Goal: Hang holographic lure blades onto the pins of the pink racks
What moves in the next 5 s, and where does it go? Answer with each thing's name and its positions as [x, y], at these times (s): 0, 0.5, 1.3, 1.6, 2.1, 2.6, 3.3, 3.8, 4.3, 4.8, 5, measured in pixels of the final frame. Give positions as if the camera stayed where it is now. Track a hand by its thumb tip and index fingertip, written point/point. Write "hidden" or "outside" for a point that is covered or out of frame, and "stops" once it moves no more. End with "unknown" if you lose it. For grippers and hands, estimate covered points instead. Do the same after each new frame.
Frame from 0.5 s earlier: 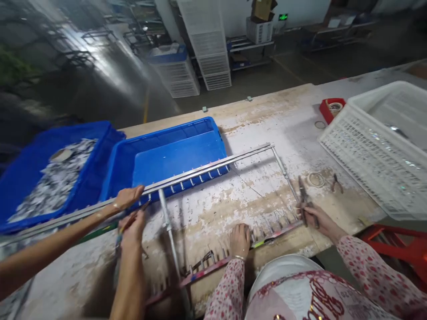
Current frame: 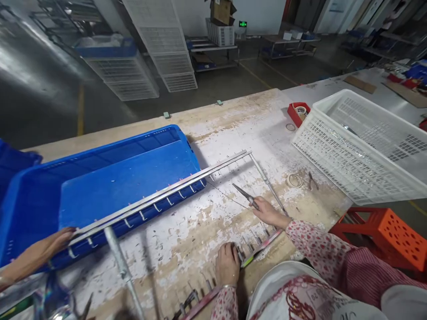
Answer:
dark long-nose pliers: [248, 197] [245, 180] [242, 191] [238, 189] [237, 189] [241, 188] [246, 185] [242, 190] [245, 185] [247, 189] [240, 218]
right hand: [255, 210]/[250, 207] [254, 188]/[252, 187] [243, 199]/[241, 199] [240, 194]/[238, 195] [239, 193]/[237, 195] [242, 197]/[244, 198] [249, 198]/[248, 196] [245, 203]/[241, 198] [251, 197]/[250, 194] [246, 204]/[248, 204] [249, 228]/[247, 226]

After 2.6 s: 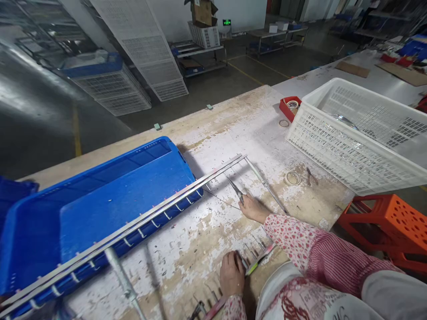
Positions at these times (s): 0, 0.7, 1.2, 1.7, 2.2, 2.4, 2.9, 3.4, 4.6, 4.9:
dark long-nose pliers: [238, 193] [242, 189] [240, 195] [242, 190] [244, 194] [240, 224] [250, 190] [248, 184] stops
silver pin rack with pink bar: [167, 271] [169, 269] [169, 269] [169, 269] [168, 268] [165, 271] [164, 268] [163, 265] stops
right hand: [239, 203]/[241, 203] [245, 204]/[245, 202] [243, 209]/[238, 204] [248, 201]/[247, 199] [242, 211]/[245, 210] [248, 234]/[246, 233] [250, 201]/[247, 197] [248, 190]/[247, 188] [249, 196]/[246, 192] [248, 194]/[247, 190]

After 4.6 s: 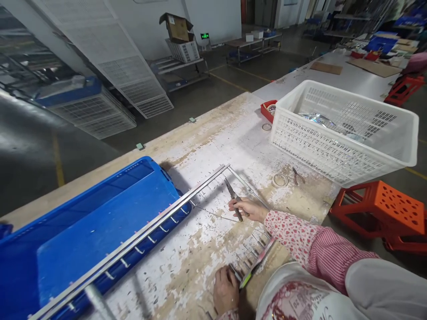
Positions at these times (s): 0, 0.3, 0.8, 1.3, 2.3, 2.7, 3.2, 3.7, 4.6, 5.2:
dark long-nose pliers: [234, 196] [235, 195] [209, 243] [206, 222] [201, 224] [208, 214] [204, 222] [208, 215] [198, 233] [201, 234]
silver pin rack with pink bar: [153, 291] [154, 292] [159, 298] [164, 298] [163, 298] [163, 298] [165, 298] stops
right hand: [233, 207]/[231, 203] [233, 205]/[232, 201] [220, 259]/[217, 258] [209, 234]/[207, 233] [204, 229]/[203, 230] [216, 229]/[216, 225] [203, 237]/[203, 233] [214, 228]/[215, 225] [198, 248]/[196, 244] [204, 247]/[203, 245]

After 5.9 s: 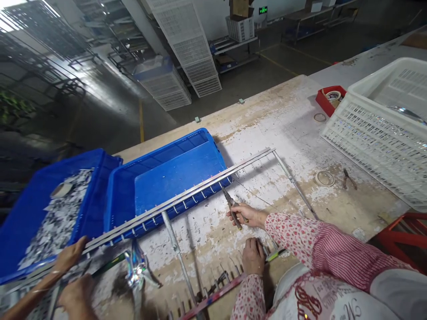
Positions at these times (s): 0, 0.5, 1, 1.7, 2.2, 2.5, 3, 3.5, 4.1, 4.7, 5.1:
dark long-nose pliers: [231, 204] [231, 203] [230, 227] [229, 204] [224, 216] [230, 218] [213, 224] [206, 218] [204, 221] [205, 223] [218, 208]
left hand: [257, 244]/[259, 241] [256, 243]/[258, 241] [256, 246]/[256, 242] [255, 243]/[257, 241] [257, 243]/[258, 241] [257, 249]/[257, 243] [226, 267]/[225, 258] [226, 268]/[227, 260] [227, 268]/[228, 261] stops
right hand: [229, 210]/[231, 211] [231, 209]/[233, 212] [235, 238]/[234, 236] [231, 213]/[229, 211] [229, 227]/[230, 224] [232, 234]/[230, 229] [212, 234]/[211, 230] [205, 228]/[206, 226] [202, 226]/[204, 231] [203, 226]/[203, 232] [225, 222]/[223, 218]

